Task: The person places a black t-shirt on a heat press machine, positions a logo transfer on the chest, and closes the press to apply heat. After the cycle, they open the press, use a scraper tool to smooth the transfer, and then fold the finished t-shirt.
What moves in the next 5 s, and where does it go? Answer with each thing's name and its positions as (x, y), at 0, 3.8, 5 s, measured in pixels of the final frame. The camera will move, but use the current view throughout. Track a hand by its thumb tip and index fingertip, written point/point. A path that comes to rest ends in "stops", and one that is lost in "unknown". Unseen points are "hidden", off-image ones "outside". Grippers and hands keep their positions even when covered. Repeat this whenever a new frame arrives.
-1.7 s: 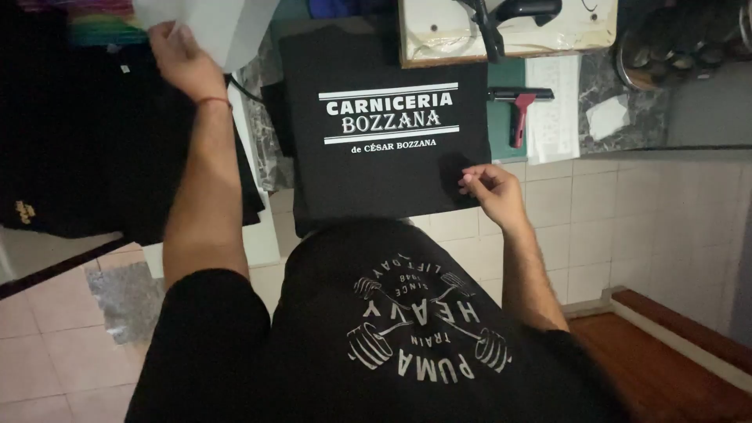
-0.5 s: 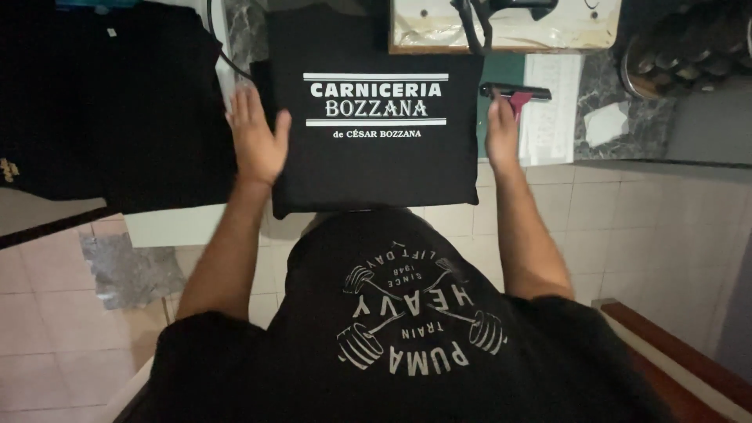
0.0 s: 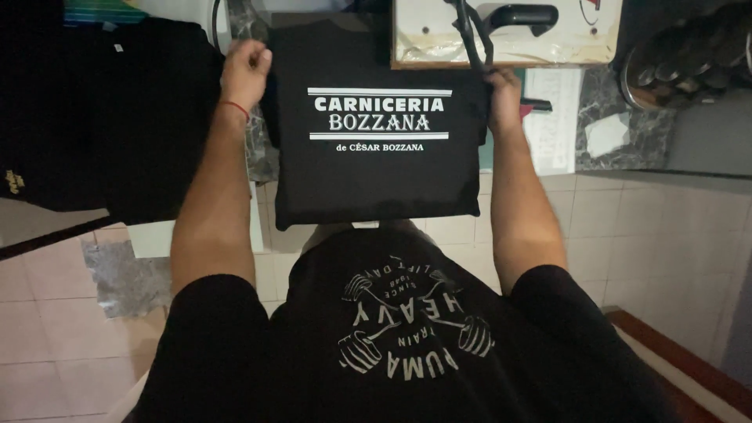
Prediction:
black printed t-shirt: (376, 127) (425, 349) (409, 314)
right hand: (486, 79)/(488, 74) (490, 291)/(499, 269) (750, 272)/(744, 250)

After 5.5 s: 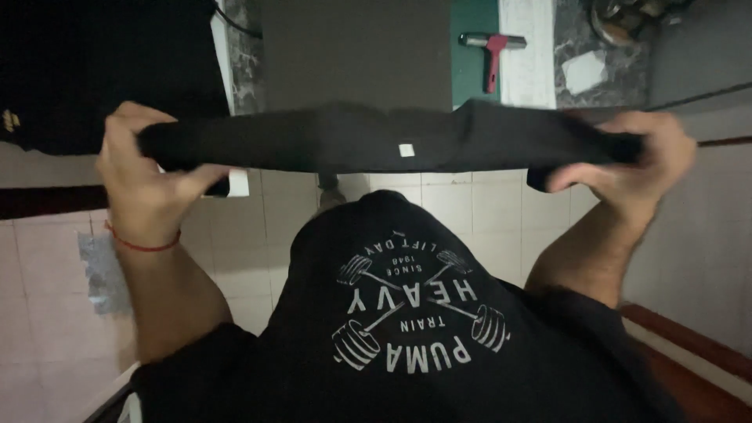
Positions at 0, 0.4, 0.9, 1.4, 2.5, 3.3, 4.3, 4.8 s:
black printed t-shirt: (388, 139) (374, 128) (357, 46) (358, 62) (365, 54) (369, 66) stops
left hand: (224, 166)/(162, 121) (155, 93)/(154, 80) outside outside (257, 39)/(248, 36) (254, 124)/(261, 134) (250, 15)/outside outside
right hand: (553, 164)/(617, 118) (573, 95)/(577, 86) outside (495, 28)/(502, 29) (483, 30)/(480, 39) (485, 127)/(479, 140) (475, 18)/(483, 11) outside/(497, 7)

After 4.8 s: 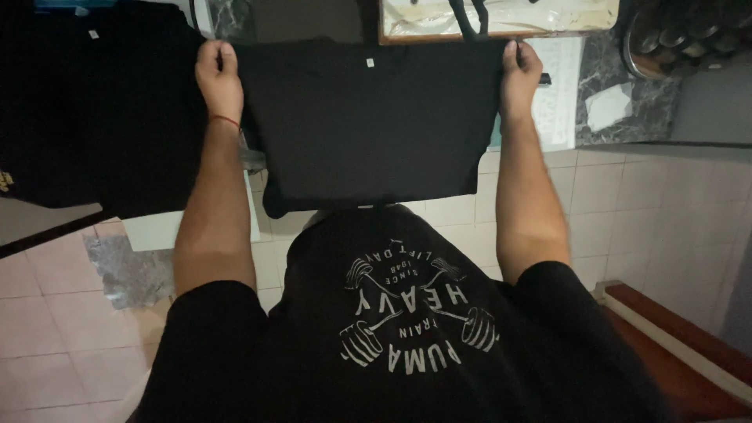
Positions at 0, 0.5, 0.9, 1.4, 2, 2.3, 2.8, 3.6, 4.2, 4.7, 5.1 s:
gold shield logo transfer: hidden hidden hidden hidden hidden hidden (598, 105) (515, 118) (415, 133) stops
left hand: (225, 48)/(231, 52) (249, 68)/(242, 61) (265, 185)/(273, 192) (259, 184)/(254, 186) (341, 94)/(298, 55) (323, 89)/(275, 54) (376, 178)/(351, 139) (385, 169)/(365, 132) (412, 163)/(369, 93) (411, 153)/(368, 77) (414, 152)/(369, 79)
right hand: (510, 44)/(510, 61) (495, 53)/(506, 46) (466, 184)/(462, 191) (461, 198)/(466, 191) (389, 114)/(416, 67) (439, 147)/(461, 111) (581, 113)/(596, 104) (522, 115)/(534, 92) (416, 139)/(418, 101) (412, 172)/(417, 136) (410, 180)/(415, 140)

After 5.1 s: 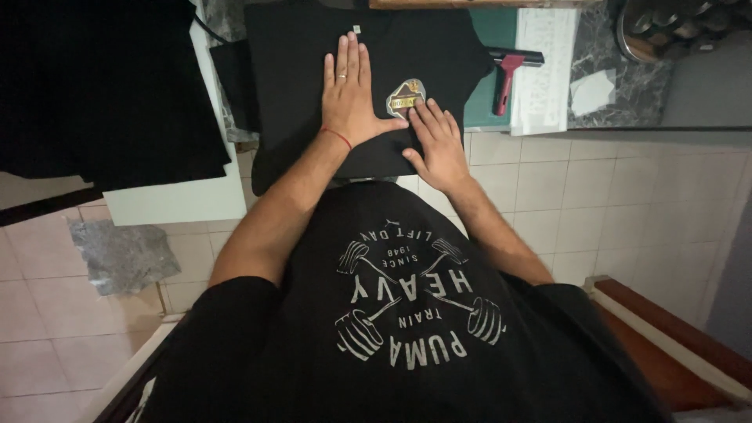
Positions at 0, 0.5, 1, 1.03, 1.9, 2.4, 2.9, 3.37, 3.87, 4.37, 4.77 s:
white and blue heat press head: (476, 4) hidden hidden hidden hidden hidden (466, 15) (437, 51) (376, 74) (368, 80) (350, 77)
left hand: (407, 124)/(362, 45) (409, 131)/(365, 54) (408, 132)/(367, 57) (408, 132)/(367, 57) (406, 141)/(361, 67) (383, 148)/(342, 91) (391, 141)/(376, 113) (382, 70)/(338, 47) (285, 46)/(270, 28) (276, 41)/(268, 26) (276, 40)/(269, 22)
right hand: (402, 151)/(408, 110) (403, 156)/(411, 115) (402, 158)/(411, 116) (403, 158)/(411, 116) (417, 154)/(428, 114) unknown

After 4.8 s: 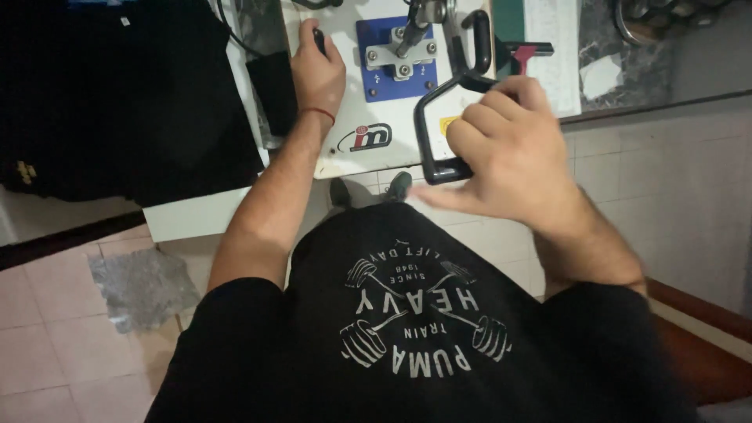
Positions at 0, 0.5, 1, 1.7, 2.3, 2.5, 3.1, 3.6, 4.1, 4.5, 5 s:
white and blue heat press head: (397, 68) (402, 60) (400, 43) stops
black press lever handle: (464, 129) (451, 100) (423, 103) (417, 68) (418, 67) (418, 67) (415, 61) (418, 67) stops
left hand: (328, 41)/(321, 25) (429, 31)/(432, 56) (455, 59)/(431, 73) (439, 41)/(425, 29) (436, 41)/(428, 32) (430, 42)/(426, 33) (429, 18)/(429, 34) (427, 24)/(424, 38) (428, 25)/(427, 37) (423, 28)/(425, 36) (328, 21)/(313, 24)
right hand: (410, 178)/(470, 153) (459, 99)/(469, 76) (462, 94)/(453, 61) (437, 53)/(437, 29) (439, 54)/(440, 27) (438, 55)/(441, 30) (430, 24)/(433, 45) (436, 28)/(437, 50) (482, 4)/(476, 13) (469, 4)/(483, 2) (472, 6)/(484, 3)

